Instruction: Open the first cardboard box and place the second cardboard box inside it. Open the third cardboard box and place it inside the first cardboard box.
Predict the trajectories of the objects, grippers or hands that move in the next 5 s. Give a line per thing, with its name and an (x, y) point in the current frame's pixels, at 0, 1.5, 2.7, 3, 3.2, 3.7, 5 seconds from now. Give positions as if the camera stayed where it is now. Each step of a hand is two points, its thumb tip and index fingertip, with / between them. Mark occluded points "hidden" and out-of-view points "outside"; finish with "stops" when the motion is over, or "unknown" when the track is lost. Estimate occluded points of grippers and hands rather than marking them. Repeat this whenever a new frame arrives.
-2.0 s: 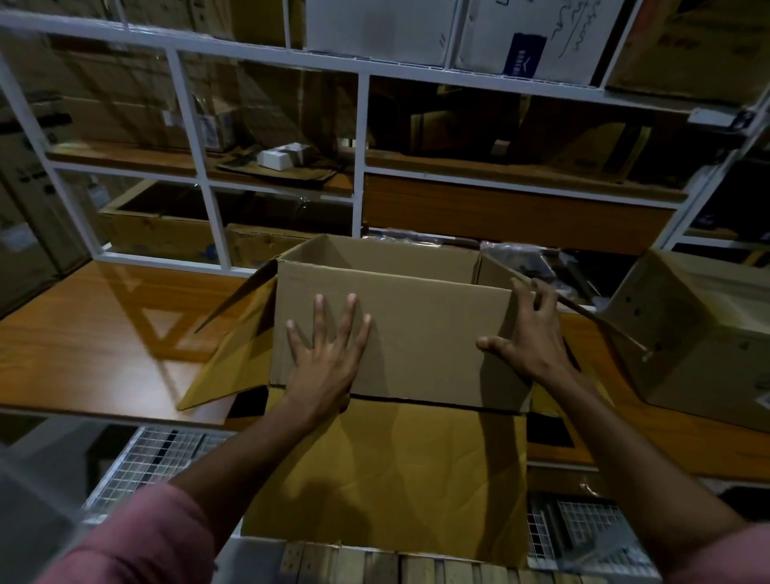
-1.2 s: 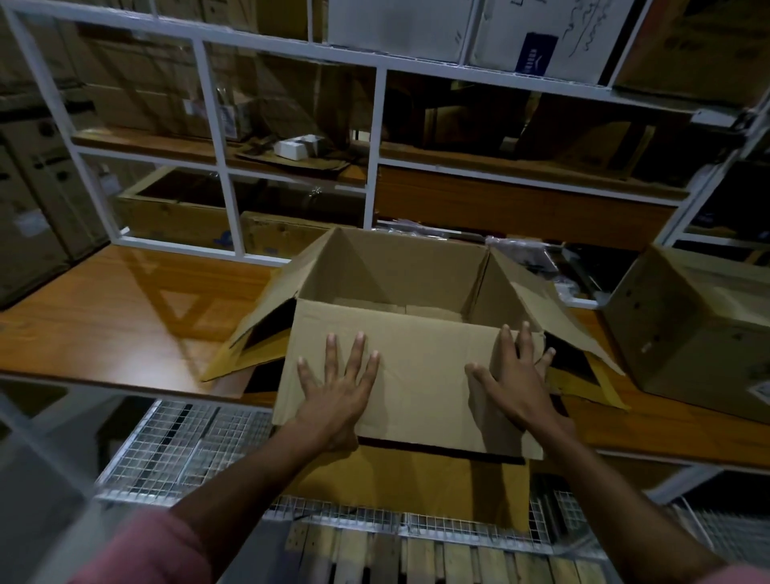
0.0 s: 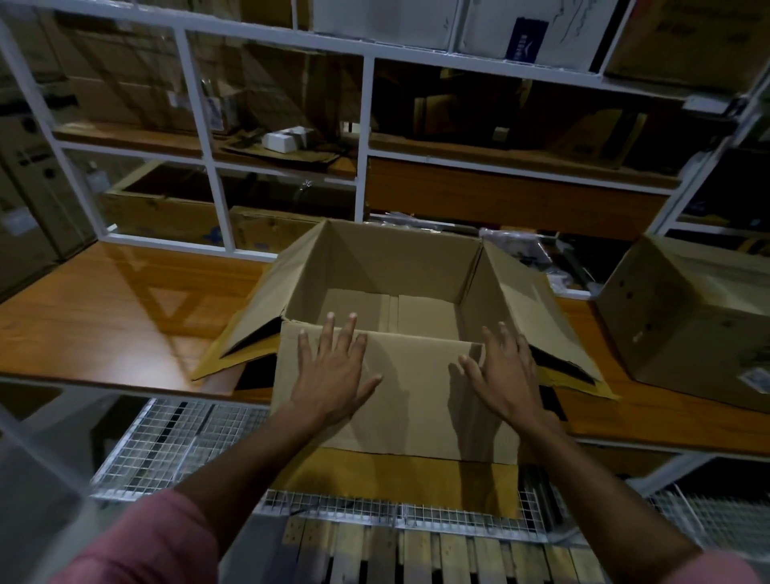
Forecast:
large plain brown cardboard box: (395, 337) (515, 314) stops
brown Harpic cardboard box: (692, 319) (692, 319) (740, 319) (721, 321) (711, 326) (690, 336) (704, 319)
left hand: (382, 372)/(363, 329) (564, 330)/(543, 297) outside/(749, 293) (767, 303)/(726, 283) (749, 311)/(717, 289) (739, 321)/(703, 300) (738, 367)/(727, 328)
right hand: (463, 356)/(486, 328) (586, 313)/(595, 295) outside outside outside outside outside

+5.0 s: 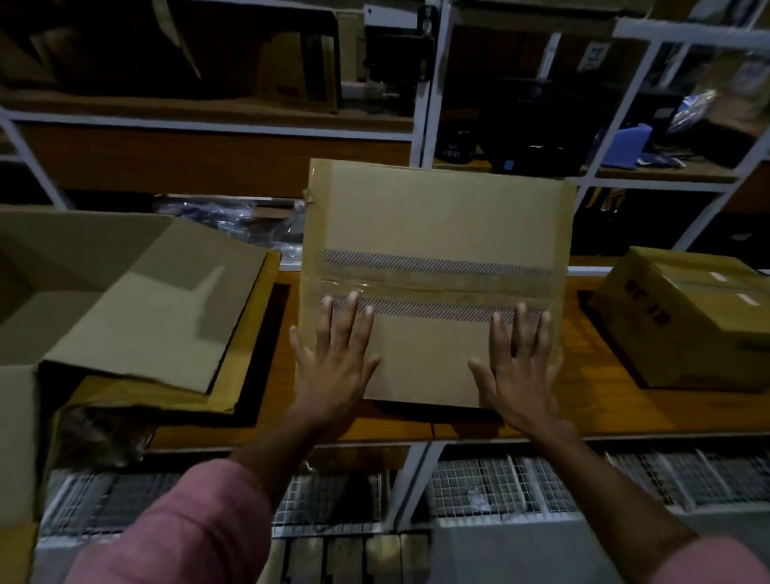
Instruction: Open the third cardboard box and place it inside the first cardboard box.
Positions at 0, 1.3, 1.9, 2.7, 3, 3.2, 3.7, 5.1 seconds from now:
brown Harpic cardboard box: (436, 289) (432, 280) (431, 303) (430, 331) (428, 339) (434, 341) (427, 332) (442, 321)
left hand: (377, 355)/(364, 307) (389, 230)/(367, 217) (372, 340)/(346, 287) (377, 379)/(364, 324) (393, 372)/(377, 333) (398, 358)/(384, 339) (356, 317)/(341, 300) (378, 215)/(356, 224)
right hand: (474, 361)/(500, 318) (469, 229)/(488, 213) (477, 346)/(516, 301) (475, 376)/(496, 352) (462, 350)/(469, 347) (425, 322)/(428, 318) (408, 308)/(410, 294) (433, 194)/(441, 215)

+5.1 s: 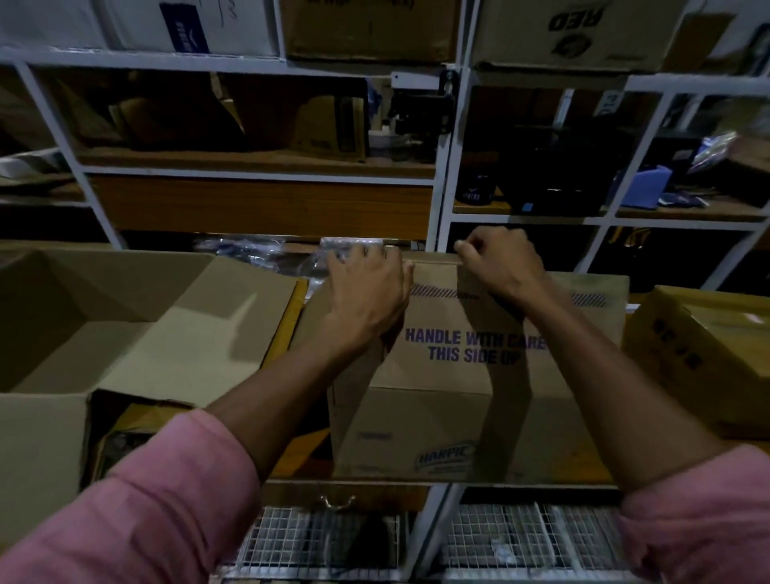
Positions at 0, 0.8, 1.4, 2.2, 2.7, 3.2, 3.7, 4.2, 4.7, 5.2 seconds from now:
brown Harpic cardboard box: (469, 367) (435, 395) (452, 391) (455, 386) (469, 392) (457, 397) (473, 388) (549, 361) (194, 282) outside
left hand: (409, 262)/(387, 268) (426, 420)/(406, 415) (435, 396)/(414, 406) (489, 388)/(466, 402) (476, 408)/(452, 381) (421, 459)/(378, 383) (429, 456)/(391, 387) (477, 431)/(441, 348) (63, 414)/outside outside
right hand: (460, 241)/(468, 260) (447, 421)/(443, 401) (494, 371)/(521, 329) (580, 368)/(588, 359) (550, 407)/(556, 387) (540, 466)/(570, 398) (547, 468)/(574, 405) (652, 477)/(701, 400) (355, 460)/(455, 319) outside/(35, 234)

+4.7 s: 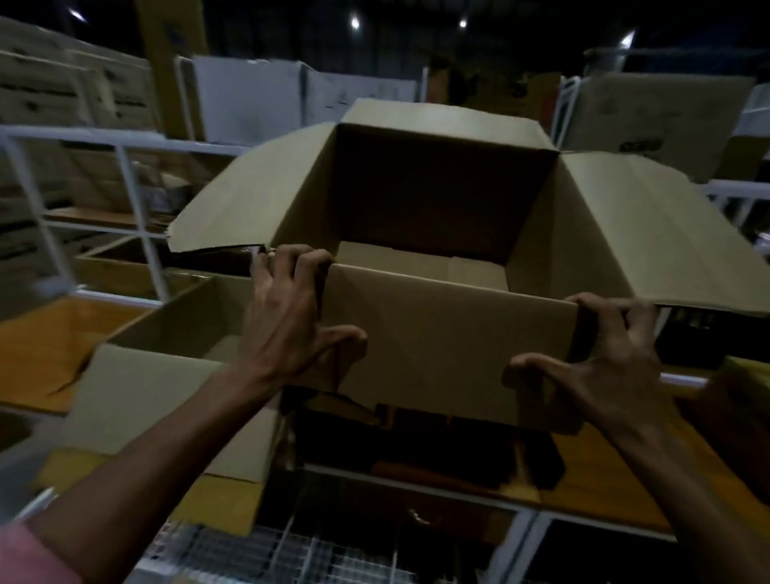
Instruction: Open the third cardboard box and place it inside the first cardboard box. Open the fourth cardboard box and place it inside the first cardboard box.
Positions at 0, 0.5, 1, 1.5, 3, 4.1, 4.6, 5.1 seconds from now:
brown Harpic cardboard box: (439, 271) (275, 240) (223, 254) (212, 259) (221, 347) (348, 311) stops
left hand: (365, 332)/(324, 258) (142, 292)/(86, 221) (77, 285)/(44, 227) (54, 283)/(25, 224) (116, 368)/(118, 327) (371, 410)/(378, 364) (592, 465)/(592, 414) (684, 430)/(683, 399)
right hand: (522, 363)/(569, 300) (287, 304)/(337, 247) (203, 295)/(254, 249) (151, 290)/(202, 252) (181, 364)/(214, 338) (389, 389)/(436, 371) (630, 445)/(674, 440) (694, 418)/(728, 417)

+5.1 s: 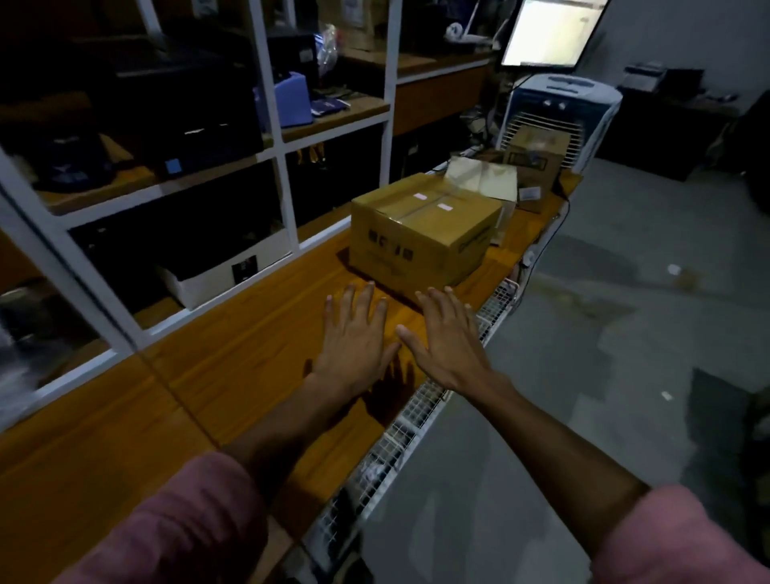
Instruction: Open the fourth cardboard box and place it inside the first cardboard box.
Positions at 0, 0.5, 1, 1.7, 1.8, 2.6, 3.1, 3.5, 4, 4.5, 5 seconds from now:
small yellow Crompton cardboard box: (423, 236) (426, 222) (417, 212) (349, 246) (347, 245) (306, 359) (282, 368) (189, 421) (197, 417) (203, 417) (236, 393)
left hand: (399, 334)/(381, 293) (405, 258)/(405, 229) (404, 296)/(401, 262) (409, 254)/(391, 222) (407, 254)/(389, 223) (339, 378)/(296, 352) (281, 436)/(249, 387) (177, 452)/(141, 452) (172, 447)/(138, 422) (194, 434)/(150, 418) (236, 398)/(194, 387)
right hand: (403, 322)/(420, 291) (414, 241)/(433, 226) (397, 306)/(401, 274) (384, 319)/(385, 322) (395, 307)/(394, 306) (352, 340)/(343, 324) (319, 373)/(315, 349) (223, 451)/(229, 408) (280, 355)/(299, 347) (284, 334)/(297, 354) (318, 315)/(322, 326)

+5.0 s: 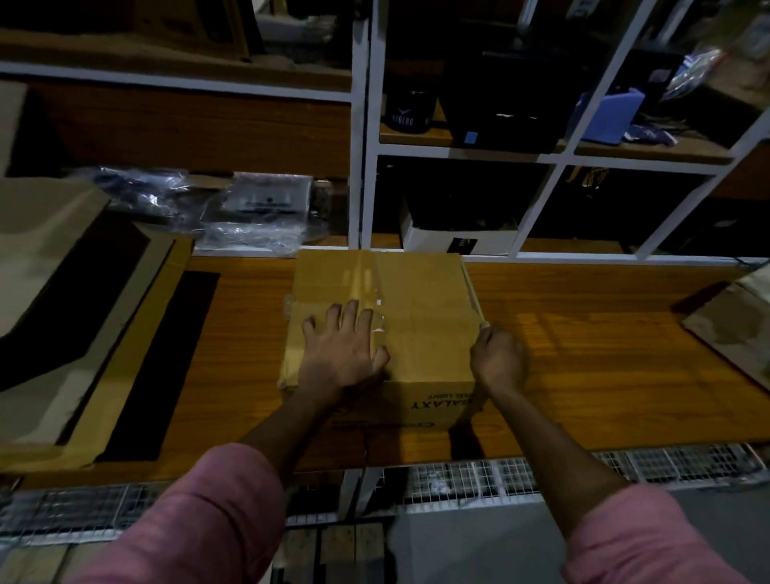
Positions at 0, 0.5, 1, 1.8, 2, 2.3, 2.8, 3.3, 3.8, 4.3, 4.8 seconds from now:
small yellow Crompton cardboard box: (385, 337) (389, 339) (394, 350) (404, 351) (407, 349) (393, 353) (389, 350) (390, 361) (392, 355) (387, 338) (377, 330)
left hand: (386, 343)/(365, 312) (386, 317)/(366, 290) (414, 343)/(406, 349) (439, 385)/(427, 347) (393, 358)/(371, 317) (293, 349)/(282, 320) (291, 359)/(290, 346) (324, 366)/(331, 342) (329, 313)/(340, 257) (337, 283)/(335, 242) (323, 274)/(319, 256)
right hand: (490, 326)/(486, 337) (431, 333)/(438, 313) (426, 334)/(425, 342) (430, 396)/(429, 393) (412, 391)/(416, 390) (401, 400)/(404, 393) (394, 393)/(380, 377) (385, 365)/(388, 386) (370, 301)/(377, 249) (382, 280)/(380, 248) (381, 276)/(377, 263)

